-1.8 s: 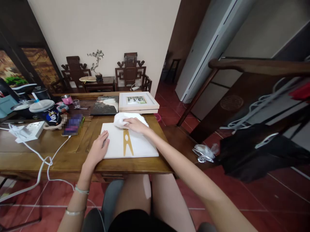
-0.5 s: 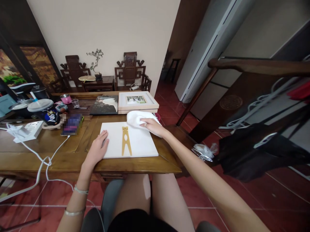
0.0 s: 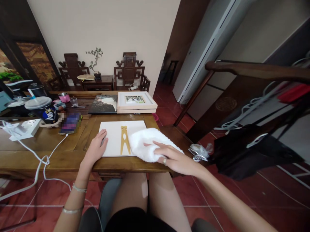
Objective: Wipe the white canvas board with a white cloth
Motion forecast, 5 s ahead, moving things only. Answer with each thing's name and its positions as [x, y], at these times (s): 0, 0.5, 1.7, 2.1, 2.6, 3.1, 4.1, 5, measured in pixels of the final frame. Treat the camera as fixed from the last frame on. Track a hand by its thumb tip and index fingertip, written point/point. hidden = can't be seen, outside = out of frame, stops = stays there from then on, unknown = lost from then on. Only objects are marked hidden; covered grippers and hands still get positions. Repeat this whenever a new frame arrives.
white fluffy cloth: [150, 144] [141, 125] [141, 122] [138, 129] [138, 134] [133, 126] [130, 123] [127, 124]
left hand: [108, 138]/[109, 132] [108, 138]/[109, 132] [108, 138]/[109, 132] [108, 138]/[108, 132] [108, 138]/[108, 132] [108, 138]/[109, 132] [103, 133]/[106, 129] [107, 138]/[109, 132]
right hand: [158, 158]/[151, 158] [143, 133]/[140, 135] [138, 130]/[132, 130] [133, 142]/[126, 140] [143, 146]/[138, 149] [127, 138]/[119, 137] [125, 134]/[117, 133] [130, 132]/[127, 136]

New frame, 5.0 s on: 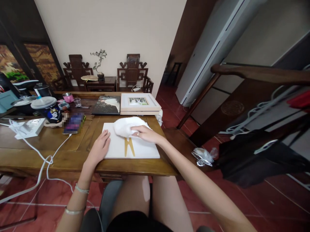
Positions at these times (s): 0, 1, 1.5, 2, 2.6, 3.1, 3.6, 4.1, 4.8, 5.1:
white fluffy cloth: [131, 126] [141, 121] [150, 146] [147, 123] [150, 146] [144, 121] [152, 146] [144, 121] [154, 150] [147, 136]
right hand: [134, 134]/[130, 138] [140, 129]/[134, 128] [158, 161]/[148, 163] [145, 133]/[138, 132] [160, 161]/[152, 164] [142, 130]/[136, 129] [163, 161]/[154, 164] [143, 129]/[138, 130] [164, 167]/[151, 169] [153, 147]/[143, 146]

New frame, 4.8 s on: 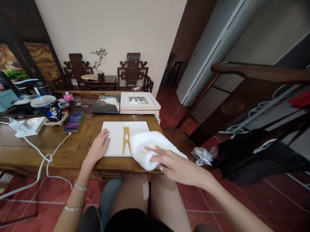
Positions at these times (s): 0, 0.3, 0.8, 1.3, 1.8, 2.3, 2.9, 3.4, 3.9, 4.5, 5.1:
white fluffy cloth: [152, 148] [146, 134] [144, 122] [146, 143] [142, 123] [141, 144] [139, 127] [139, 152] [134, 126] [129, 149] [128, 127]
left hand: [110, 138]/[110, 132] [110, 138]/[110, 132] [110, 138]/[111, 132] [111, 138]/[111, 132] [110, 138]/[111, 132] [110, 138]/[111, 132] [110, 138]/[111, 132] [110, 138]/[111, 132] [110, 138]/[111, 132] [108, 138]/[111, 132] [106, 133]/[107, 125]
right hand: [162, 165]/[150, 167] [152, 146]/[142, 144] [143, 132]/[137, 133] [156, 154]/[153, 159] [137, 130]/[132, 131] [147, 156]/[140, 160] [132, 137]/[125, 136] [146, 170]/[135, 174] [130, 136]/[122, 136] [131, 168]/[121, 170] [122, 139]/[114, 136]

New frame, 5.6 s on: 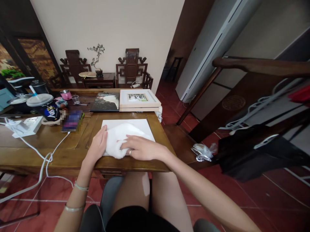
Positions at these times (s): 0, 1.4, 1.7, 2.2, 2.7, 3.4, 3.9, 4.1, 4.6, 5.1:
white fluffy cloth: [124, 139] [148, 132] [148, 137] [147, 122] [151, 141] [147, 125] [148, 138] [142, 124] [146, 126] [149, 141]
left hand: [107, 132]/[108, 126] [110, 136]/[112, 131] stops
right hand: [129, 151]/[120, 154] [153, 144]/[144, 144] [156, 149]/[148, 149] [145, 131]/[139, 131] [163, 155]/[161, 157] [149, 135]/[143, 136] [158, 148]/[155, 152] [147, 131]/[147, 134] [149, 135]/[145, 138] [159, 152]/[159, 156]

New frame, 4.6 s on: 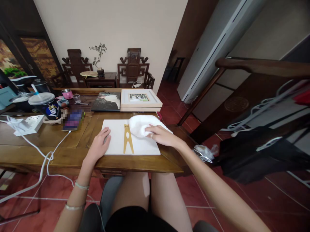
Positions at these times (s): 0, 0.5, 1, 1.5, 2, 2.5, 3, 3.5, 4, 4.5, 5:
white fluffy cloth: [146, 126] [150, 141] [143, 119] [153, 146] [146, 127] [146, 128] [148, 138] [145, 123] [147, 140] [142, 122] [135, 143]
right hand: [149, 136]/[145, 138] [160, 153]/[159, 157] [139, 127]/[137, 128] [159, 161]/[154, 164] [144, 135]/[146, 137] [144, 138]/[141, 140] [153, 151]/[153, 153] [140, 132]/[137, 133] [155, 157]/[153, 160] [135, 130]/[133, 131] [138, 159]/[131, 162]

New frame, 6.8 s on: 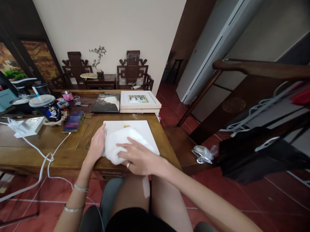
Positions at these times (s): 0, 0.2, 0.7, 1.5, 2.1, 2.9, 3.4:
white fluffy cloth: [127, 144] [132, 131] [118, 121] [149, 142] [143, 120] [153, 142] [146, 121]
left hand: [104, 131]/[107, 125] [111, 136]/[112, 131] stops
right hand: [126, 161]/[120, 161] [128, 141]/[125, 142] [110, 126]/[109, 127] [152, 153]/[150, 155] [139, 122]/[141, 126] [154, 151]/[153, 151] [139, 124]/[137, 126]

